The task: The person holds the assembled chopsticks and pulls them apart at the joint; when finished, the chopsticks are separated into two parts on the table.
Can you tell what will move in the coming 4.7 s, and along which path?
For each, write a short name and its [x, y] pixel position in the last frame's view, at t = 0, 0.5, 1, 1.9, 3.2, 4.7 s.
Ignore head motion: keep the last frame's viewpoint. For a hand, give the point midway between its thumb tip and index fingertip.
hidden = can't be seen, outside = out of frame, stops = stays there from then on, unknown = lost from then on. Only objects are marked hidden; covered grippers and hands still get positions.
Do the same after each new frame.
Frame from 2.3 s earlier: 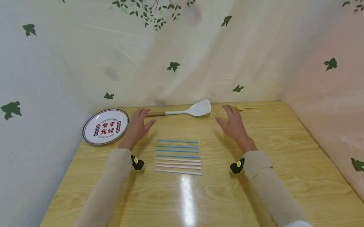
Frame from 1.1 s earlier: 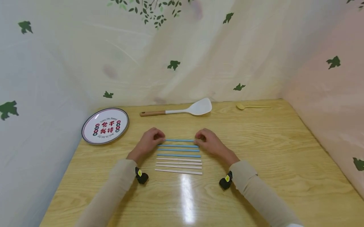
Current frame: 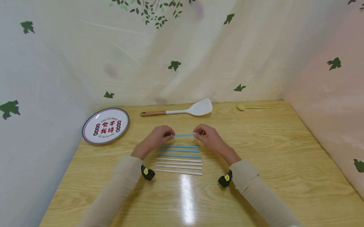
blue chopstick tip half: [173, 136] [176, 134] [155, 127] [193, 121] [213, 126] hidden
blue chopstick handle half: [191, 135] [192, 134] [209, 127] [226, 124] [231, 124] [232, 127]
left hand: [175, 137] [179, 135] [160, 127] [195, 121] [214, 127] [217, 126]
right hand: [194, 133] [188, 134] [209, 127] [226, 124] [229, 125] [227, 121]

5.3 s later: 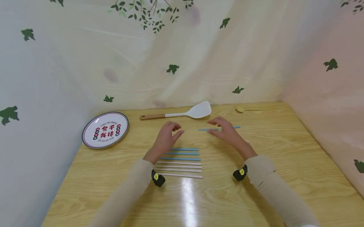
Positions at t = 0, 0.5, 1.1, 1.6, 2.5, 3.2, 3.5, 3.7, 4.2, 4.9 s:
blue chopstick tip half: [173, 149] [173, 149] [167, 151] [168, 150] [175, 145] [177, 144] [178, 143] stops
blue chopstick handle half: [188, 149] [188, 149] [188, 150] [188, 150] [192, 142] [194, 142] [195, 141] stops
left hand: [183, 130] [165, 143] [168, 149] [168, 148] [180, 143] [181, 142] [182, 141] stops
right hand: [208, 127] [199, 140] [193, 150] [194, 149] [187, 143] [190, 142] [192, 141] [192, 141] [194, 140] [196, 140]

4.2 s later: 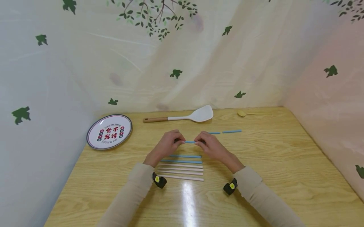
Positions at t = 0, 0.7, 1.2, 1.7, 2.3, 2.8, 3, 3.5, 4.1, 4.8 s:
blue chopstick tip half: [183, 142] [183, 142] [184, 142] [172, 137] [159, 131] [190, 131] [200, 133] [212, 138] [214, 138] [215, 138]
blue chopstick handle half: [198, 143] [199, 142] [200, 142] [222, 139] [246, 135] [242, 135] [239, 136] [235, 137] stops

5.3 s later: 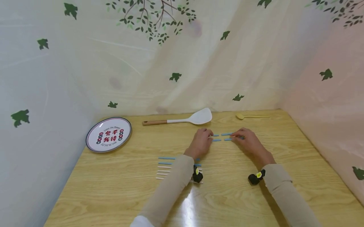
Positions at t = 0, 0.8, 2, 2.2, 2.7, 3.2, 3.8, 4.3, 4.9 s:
blue chopstick tip half: [168, 158] [168, 158] [172, 158] [172, 158] [177, 154] [179, 152] [180, 152] [180, 152] [147, 143]
blue chopstick handle half: [190, 159] [190, 159] [189, 159] [189, 159] [193, 154] [194, 151] [195, 151] [194, 151] [230, 141]
left hand: [212, 137] [170, 145] [172, 158] [172, 158] [177, 154] [182, 152] [184, 151] [183, 152] [150, 144]
right hand: [232, 138] [227, 139] [196, 160] [196, 160] [195, 154] [189, 153] [190, 152] [191, 152] [226, 142]

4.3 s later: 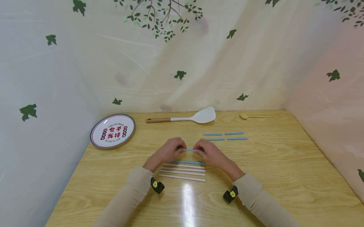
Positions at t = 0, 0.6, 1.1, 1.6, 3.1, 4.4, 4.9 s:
blue chopstick tip half: [183, 150] [151, 141] [175, 141] [208, 145] [218, 144] [214, 146] [214, 146]
blue chopstick handle half: [198, 150] [234, 141] [238, 141] [242, 143] stops
left hand: [187, 150] [154, 141] [178, 141] [210, 144] [218, 143] [215, 140] [190, 142]
right hand: [194, 151] [229, 142] [235, 141] [240, 143] [237, 144] [236, 141] [223, 144]

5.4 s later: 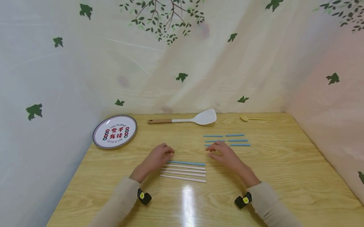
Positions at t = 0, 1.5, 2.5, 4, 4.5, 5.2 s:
blue chopstick tip half: [174, 162] [177, 159] [184, 153] [184, 153] [185, 153] [151, 144]
blue chopstick handle half: [195, 164] [195, 162] [199, 154] [200, 154] [201, 154] [242, 145]
left hand: [174, 155] [176, 159] [187, 154] [189, 154] [189, 153] [154, 145]
right hand: [207, 153] [201, 162] [196, 155] [197, 154] [199, 155] [243, 146]

